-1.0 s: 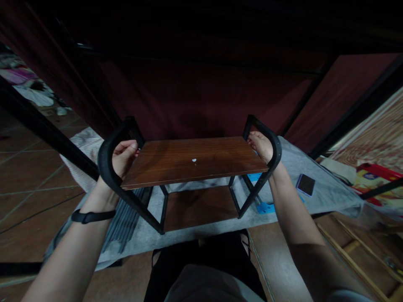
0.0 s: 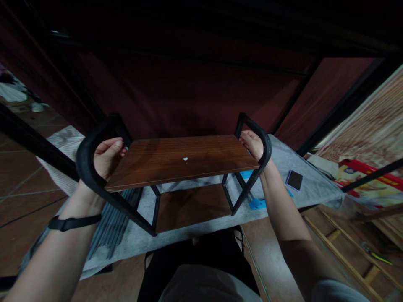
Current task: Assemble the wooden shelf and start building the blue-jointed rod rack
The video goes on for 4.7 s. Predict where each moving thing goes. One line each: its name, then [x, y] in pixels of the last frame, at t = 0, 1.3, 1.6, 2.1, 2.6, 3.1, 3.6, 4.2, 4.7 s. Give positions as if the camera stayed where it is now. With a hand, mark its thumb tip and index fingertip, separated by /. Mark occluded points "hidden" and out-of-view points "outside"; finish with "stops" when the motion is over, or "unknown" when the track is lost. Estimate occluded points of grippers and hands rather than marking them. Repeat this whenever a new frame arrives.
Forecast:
left hand: [123, 144]/[125, 141] [124, 145]/[124, 143] [124, 146]/[122, 143] [126, 145]/[124, 143] [120, 145]/[121, 150] [108, 164]/[106, 161] [105, 183]/[108, 176] [123, 217]/[127, 211] [121, 220]/[129, 212]
right hand: [239, 131]/[241, 137] [236, 131]/[240, 137] [236, 131]/[239, 136] [237, 130]/[240, 136] [239, 134]/[241, 138] [246, 145]/[244, 150] [252, 157]/[251, 158] [248, 192]/[248, 194] [248, 194]/[248, 195]

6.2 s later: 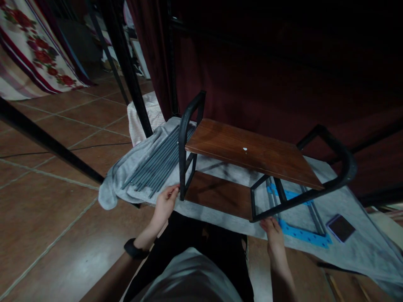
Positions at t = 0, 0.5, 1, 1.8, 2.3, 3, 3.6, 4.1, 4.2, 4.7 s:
small metal screw: [261, 221] [258, 223] [254, 224] [254, 226] [253, 225] [254, 224] stops
left hand: [179, 189]/[182, 187] [181, 189]/[181, 190] [181, 196]/[182, 199] [174, 203]/[180, 200] [173, 202]/[179, 201] [181, 197]/[182, 199] stops
right hand: [265, 217]/[263, 218] [261, 218]/[260, 219] [256, 220]/[257, 223] [258, 222]/[260, 223] [258, 223]/[261, 223] [257, 221]/[260, 223] [257, 221]/[258, 222] [257, 218]/[258, 222] stops

